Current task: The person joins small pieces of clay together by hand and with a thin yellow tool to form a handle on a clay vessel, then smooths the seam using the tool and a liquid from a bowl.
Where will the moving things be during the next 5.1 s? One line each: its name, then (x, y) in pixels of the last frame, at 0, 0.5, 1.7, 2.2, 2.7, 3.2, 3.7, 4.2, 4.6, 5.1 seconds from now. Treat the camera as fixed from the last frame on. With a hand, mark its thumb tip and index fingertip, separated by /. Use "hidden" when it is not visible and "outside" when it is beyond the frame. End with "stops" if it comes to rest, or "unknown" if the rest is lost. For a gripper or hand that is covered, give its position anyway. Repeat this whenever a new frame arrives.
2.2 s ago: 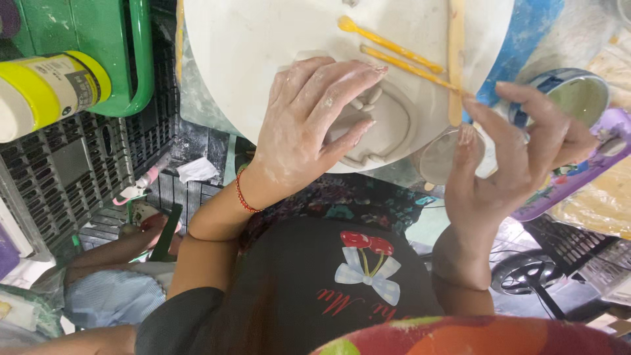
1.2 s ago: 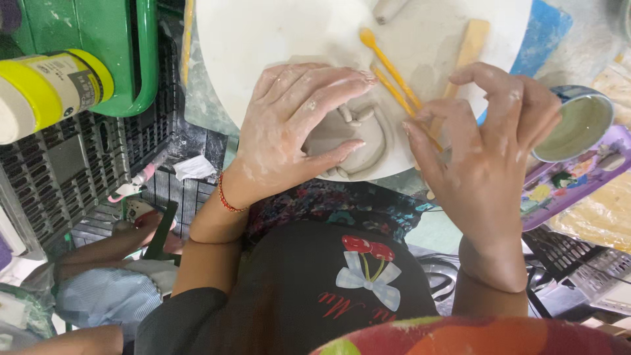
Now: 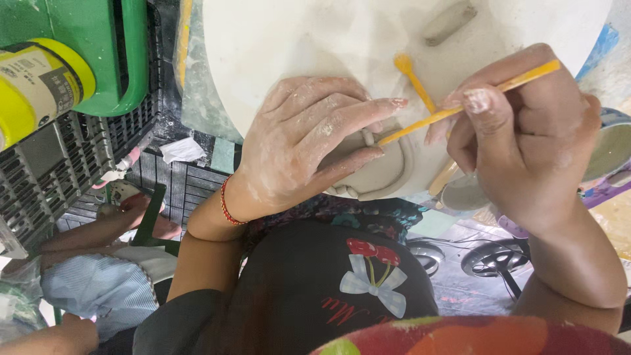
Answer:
thin yellow stick tool: (467, 106) (457, 94) (419, 184) (414, 190) (419, 178) (405, 173) (392, 188) (434, 205) (458, 200) (442, 188)
left hand: (375, 155)/(396, 100) (372, 157)/(395, 103) (378, 154)/(396, 106) (375, 155)/(398, 110) (370, 150)/(394, 111) (366, 147)/(388, 107) (364, 151)/(387, 108) (367, 152)/(391, 109) (369, 149)/(402, 105) (366, 143)/(404, 105)
right hand: (478, 82)/(473, 88) (458, 76)/(461, 83) (402, 216)/(423, 177) (401, 223)/(425, 187) (407, 210)/(433, 178) (389, 192)/(411, 164) (375, 208)/(396, 175) (436, 217)/(445, 204) (462, 199)/(477, 199) (437, 183)/(448, 185)

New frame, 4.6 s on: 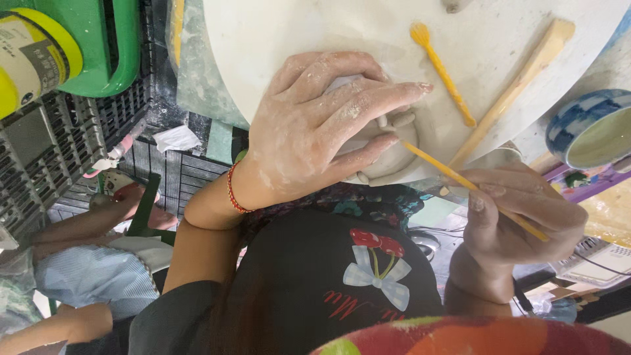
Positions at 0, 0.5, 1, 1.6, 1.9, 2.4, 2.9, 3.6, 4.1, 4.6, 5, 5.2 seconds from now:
thin yellow stick tool: (473, 189) (451, 178) (441, 165) (443, 164) (441, 164) (438, 163) (601, 195) outside outside outside outside outside
blue and white ceramic bowl: (592, 129) (592, 129) (592, 129) (592, 129) (592, 129) (592, 129) (592, 129) (592, 129) (590, 129) (591, 101) outside outside
small grey clay vessel: (368, 136) (378, 132) (383, 130) (385, 130) (383, 129) (384, 130) (382, 137) (399, 136) (390, 155) (385, 151) (380, 152) (378, 146)
left hand: (380, 135)/(421, 86) (378, 128)/(423, 86) (387, 129)/(419, 86) (383, 123)/(421, 83) (382, 122)/(422, 84) (394, 118)/(411, 87) (392, 121)/(403, 101) (387, 118)/(411, 86) (378, 129)/(396, 95) (374, 126)/(389, 108) (373, 129)/(380, 105) (373, 130)/(384, 103)
right hand: (476, 189)/(489, 189) (446, 173)/(459, 174) (428, 156)/(444, 158) (435, 157)/(447, 158) (431, 156)/(445, 156) (428, 155)/(441, 157) (602, 202)/(617, 202) outside (529, 137)/outside (493, 138)/outside (344, 51)/outside (324, 33)/outside

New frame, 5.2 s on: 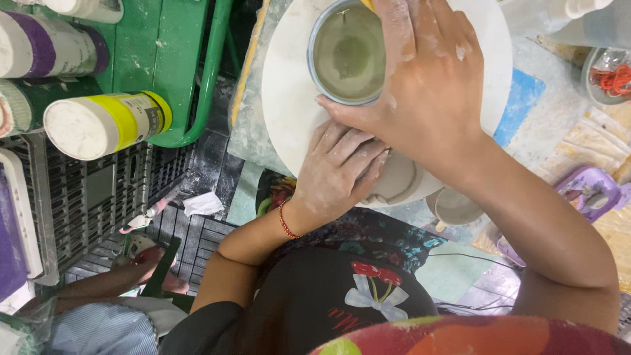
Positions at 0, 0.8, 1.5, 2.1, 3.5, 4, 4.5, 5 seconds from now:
thin yellow stick tool: (369, 5) (442, 184) (414, 187) (411, 188) (410, 186) (413, 184) stops
blue and white ceramic bowl: (353, 53) (309, 85) stops
small grey clay vessel: (383, 173) (376, 161) (376, 161) (377, 161) (383, 158) stops
right hand: (343, 102)/outside (440, 186)/(447, 183) (409, 189)/(419, 188) (407, 190)/(415, 188) (405, 190)/(412, 185) (409, 187)/(415, 183) stops

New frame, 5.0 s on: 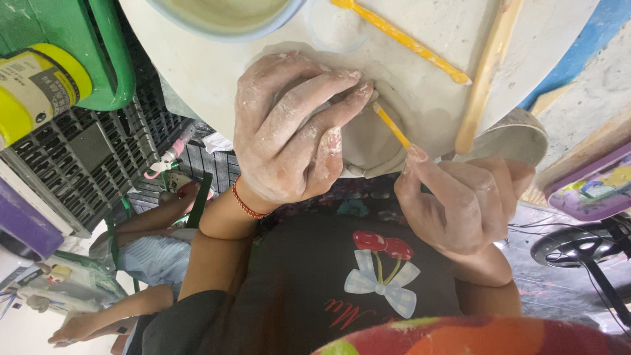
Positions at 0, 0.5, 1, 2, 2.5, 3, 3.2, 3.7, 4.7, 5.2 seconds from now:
thin yellow stick tool: (414, 153) (416, 147) (420, 156) (334, 97) (435, 156) (430, 141) (432, 141) (445, 129) (440, 136) (443, 134)
small grey clay vessel: (353, 124) (356, 124) (356, 122) (342, 148) (366, 130) (368, 129) (371, 128) (374, 126) (388, 120) (391, 120)
left hand: (339, 124)/(359, 84) (339, 122)/(360, 84) (346, 124)/(359, 70) (344, 134)/(350, 92) (336, 125)/(356, 85) (332, 127)/(361, 81) (332, 127)/(361, 81) (335, 125)/(364, 78) (352, 120)/(387, 69) (354, 122)/(387, 69)
right hand: (408, 154)/(417, 155) (411, 149)/(420, 149) (420, 159)/(428, 160) (341, 112)/(355, 110) (435, 159)/(448, 157) (433, 145)/(439, 142) (433, 143)/(441, 143) (443, 133)/(460, 136) (435, 135)/(450, 142) (437, 135)/(454, 141)

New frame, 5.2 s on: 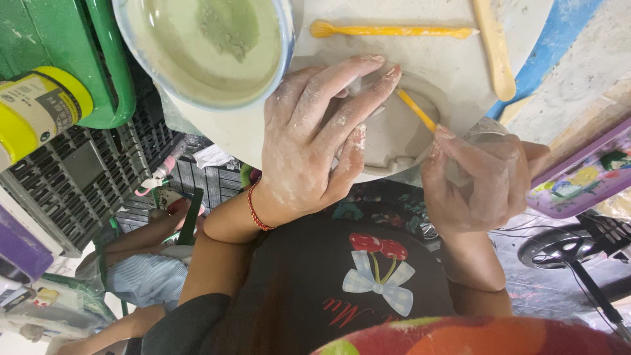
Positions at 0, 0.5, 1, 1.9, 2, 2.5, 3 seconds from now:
thin yellow stick tool: (440, 135) (449, 135) (445, 132) (447, 129) (449, 133) (453, 132) (454, 129)
left hand: (361, 125)/(390, 77) (373, 128)/(408, 78) (370, 127)/(404, 71) (370, 130)/(398, 64) (371, 130)/(399, 64) (375, 129)/(411, 73) (377, 129)/(409, 71)
right hand: (435, 136)/(450, 141) (445, 136)/(459, 140) (442, 134)/(458, 137) (445, 136)/(459, 137) (445, 140)/(460, 139) (451, 139)/(464, 136) (452, 137)/(467, 134)

